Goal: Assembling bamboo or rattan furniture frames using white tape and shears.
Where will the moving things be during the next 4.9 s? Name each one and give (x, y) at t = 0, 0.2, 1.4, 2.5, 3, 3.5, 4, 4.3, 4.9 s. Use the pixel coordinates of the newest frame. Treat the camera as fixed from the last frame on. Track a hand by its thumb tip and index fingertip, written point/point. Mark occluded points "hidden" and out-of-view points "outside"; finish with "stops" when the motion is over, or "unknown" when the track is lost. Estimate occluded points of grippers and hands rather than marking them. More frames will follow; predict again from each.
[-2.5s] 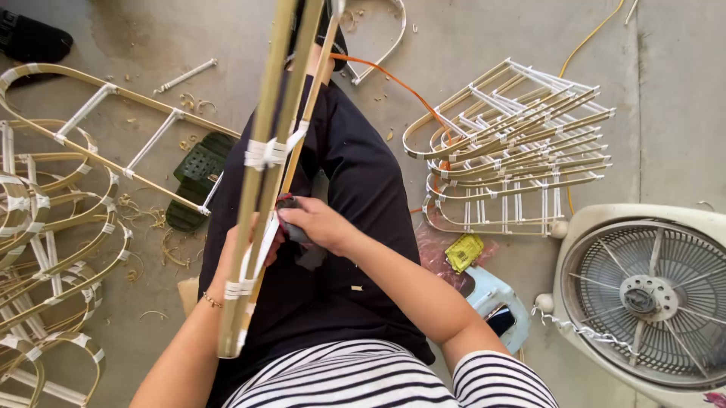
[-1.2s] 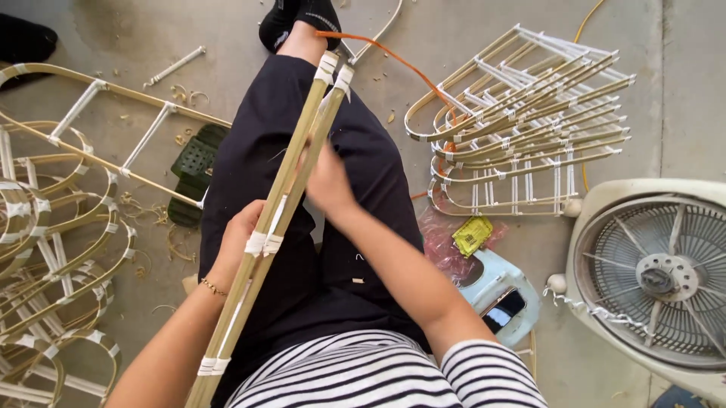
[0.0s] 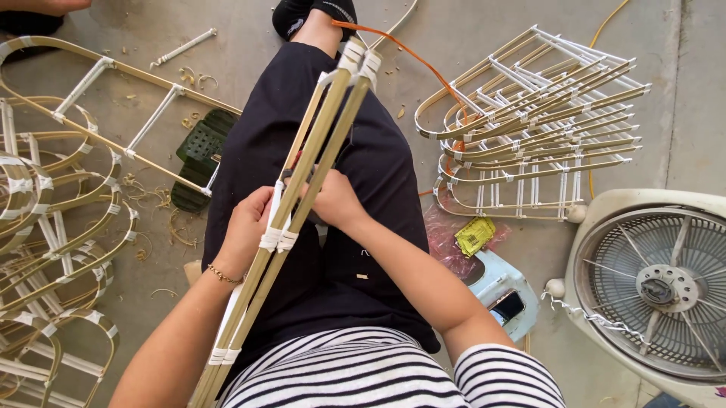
U-shaped bamboo frame with white taped rungs: (278, 232) (272, 230) (256, 228) (250, 226) (244, 213) (254, 208) (261, 213) (269, 224) (228, 172)
gray work glove with red cuff: hidden (310, 172) (321, 157) (308, 188) (315, 152) (318, 143) (327, 144) (327, 193) (293, 225)
left hand: (280, 198)/(287, 198) (279, 197)/(288, 198) (269, 194)/(285, 207) (261, 196)/(282, 209) (276, 198)/(282, 206) (279, 203)/(285, 197) (283, 202)/(287, 213) (281, 190)/(291, 188) (232, 33)/(266, 29)
right hand: (299, 168)/(302, 160) (299, 169)/(302, 161) (303, 166)/(309, 162) (303, 152)/(298, 151) (305, 136)/(309, 132) (314, 125)/(320, 119) (324, 114)/(321, 112) (326, 168)/(309, 167) (270, 251)/(270, 242)

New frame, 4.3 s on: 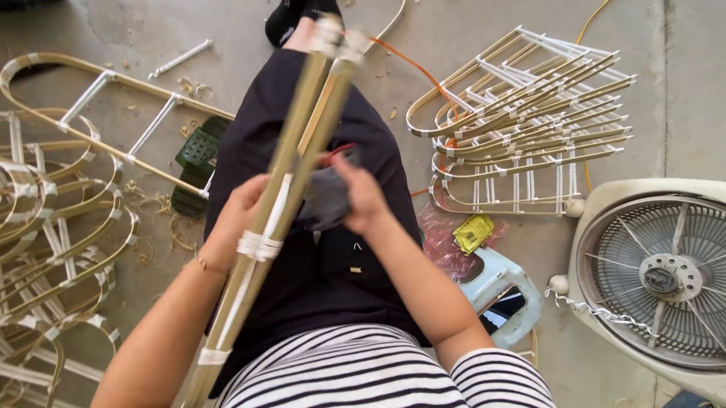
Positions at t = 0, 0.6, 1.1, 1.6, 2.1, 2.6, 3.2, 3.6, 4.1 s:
U-shaped bamboo frame with white taped rungs: (270, 221) (229, 168) (327, 110) (419, 172) (408, 117) (309, 101) (300, 107) (296, 104) (271, 103)
gray work glove with red cuff: (327, 193) (293, 222) (326, 222) (360, 202) (314, 192) (267, 182) (273, 118) (269, 128) (287, 165)
left hand: (282, 189)/(291, 186) (231, 34)/(263, 32) (285, 151)/(296, 138) (303, 261)/(296, 221) (305, 239)/(318, 206) (279, 195)/(289, 188) (286, 205)/(292, 191) (281, 208)/(289, 191) (281, 209)/(280, 208)
right hand: (325, 168)/(310, 167) (270, 246)/(271, 239) (316, 212)/(310, 192) (366, 181)/(359, 168) (346, 186)/(348, 167) (288, 187)/(291, 155) (285, 124)/(300, 125) (287, 139)/(294, 135) (282, 158)/(297, 171)

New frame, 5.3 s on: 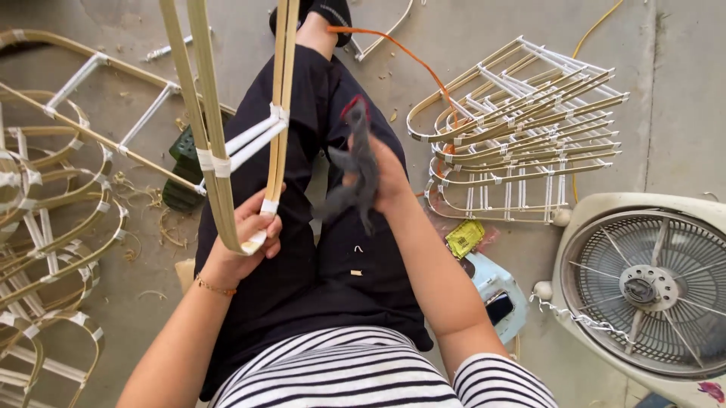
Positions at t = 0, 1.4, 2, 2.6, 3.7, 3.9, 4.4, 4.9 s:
U-shaped bamboo frame with white taped rungs: (238, 113) (266, 132) (270, 139) (309, 182) (256, 211) (255, 217) (240, 210) (225, 188)
gray work glove with red cuff: (356, 168) (286, 189) (284, 188) (295, 132) (284, 159) (303, 129) (293, 168) (416, 221)
left hand: (271, 217)/(283, 188) (268, 216)/(279, 223) (268, 211)/(278, 224) (263, 237)/(290, 233) (277, 198)/(280, 212) (285, 203)/(289, 211) (282, 201)/(284, 220) (248, 171)/(257, 177)
right hand: (366, 136)/(359, 146) (274, 162)/(287, 160) (278, 170)/(281, 155) (313, 133)/(302, 124) (290, 153)/(294, 138) (311, 123)/(315, 115) (301, 142)/(301, 132) (422, 205)/(413, 209)

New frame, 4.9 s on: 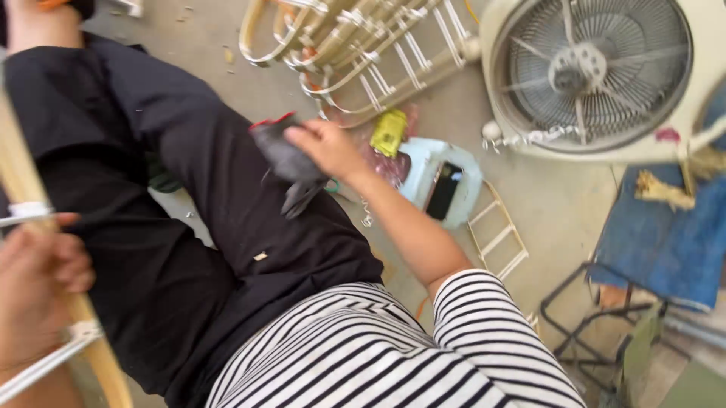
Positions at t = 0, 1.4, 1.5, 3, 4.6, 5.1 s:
U-shaped bamboo frame with white taped rungs: (45, 261) (114, 217) (121, 224) outside (183, 334) (128, 330)
gray work glove with red cuff: (288, 159) (368, 169) stops
left hand: (56, 227)/(82, 221) (43, 309)/(11, 264) (58, 312)/(27, 265) (227, 340)/(217, 309) (204, 305)/(203, 277) unknown
right hand: (290, 134)/(289, 142) (250, 145)/(208, 62) (268, 87)/(217, 5) (253, 262)/(269, 280) (331, 132)/(325, 126) (340, 205)/(334, 175)

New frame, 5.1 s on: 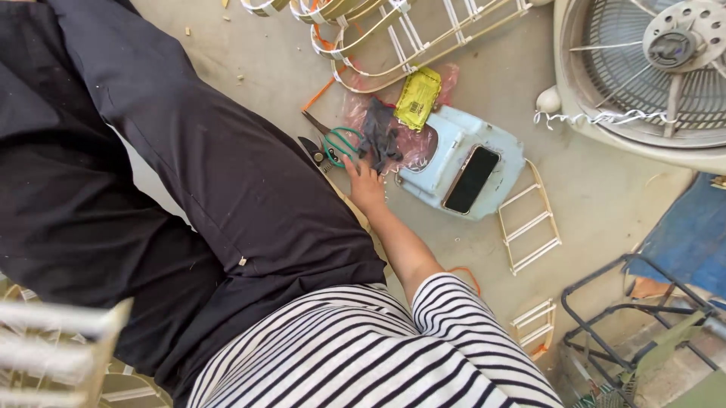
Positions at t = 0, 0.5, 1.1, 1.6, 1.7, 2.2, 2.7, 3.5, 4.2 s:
U-shaped bamboo frame with white taped rungs: (51, 352) (37, 326) outside outside outside (108, 398) (149, 386) outside outside
red-handled pruning shears: (316, 155) (329, 165) (233, 269) (216, 282) (215, 281) (204, 220) (181, 154) (235, 226) (223, 267)
right hand: (350, 188)/(345, 155) (348, 184)/(342, 153) (290, 303)/(231, 246) (276, 308)/(213, 257) (274, 309)/(212, 257) (243, 253)/(232, 227) (182, 253)/(164, 204) (270, 264)/(239, 209) (268, 273)/(234, 241)

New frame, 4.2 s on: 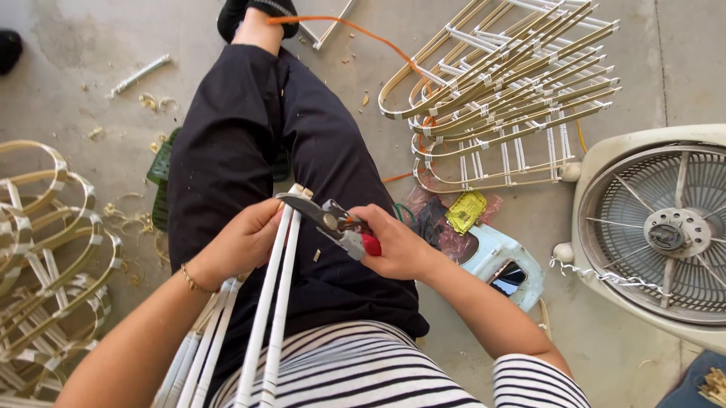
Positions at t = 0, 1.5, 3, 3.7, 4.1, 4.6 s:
U-shaped bamboo frame with white taped rungs: (233, 329) (245, 331) (231, 64) (398, 33) (367, 28) outside
left hand: (290, 211)/(302, 225) (288, 214)/(292, 226) (138, 106)/outside (305, 301)/(303, 257) (284, 273)/(276, 230) (144, 265)/(137, 249)
right hand: (360, 247)/(354, 210) (355, 268)/(344, 205) (338, 203)/(328, 186) (359, 188)/(340, 164) (358, 192)/(347, 187) (333, 211)/(321, 163)

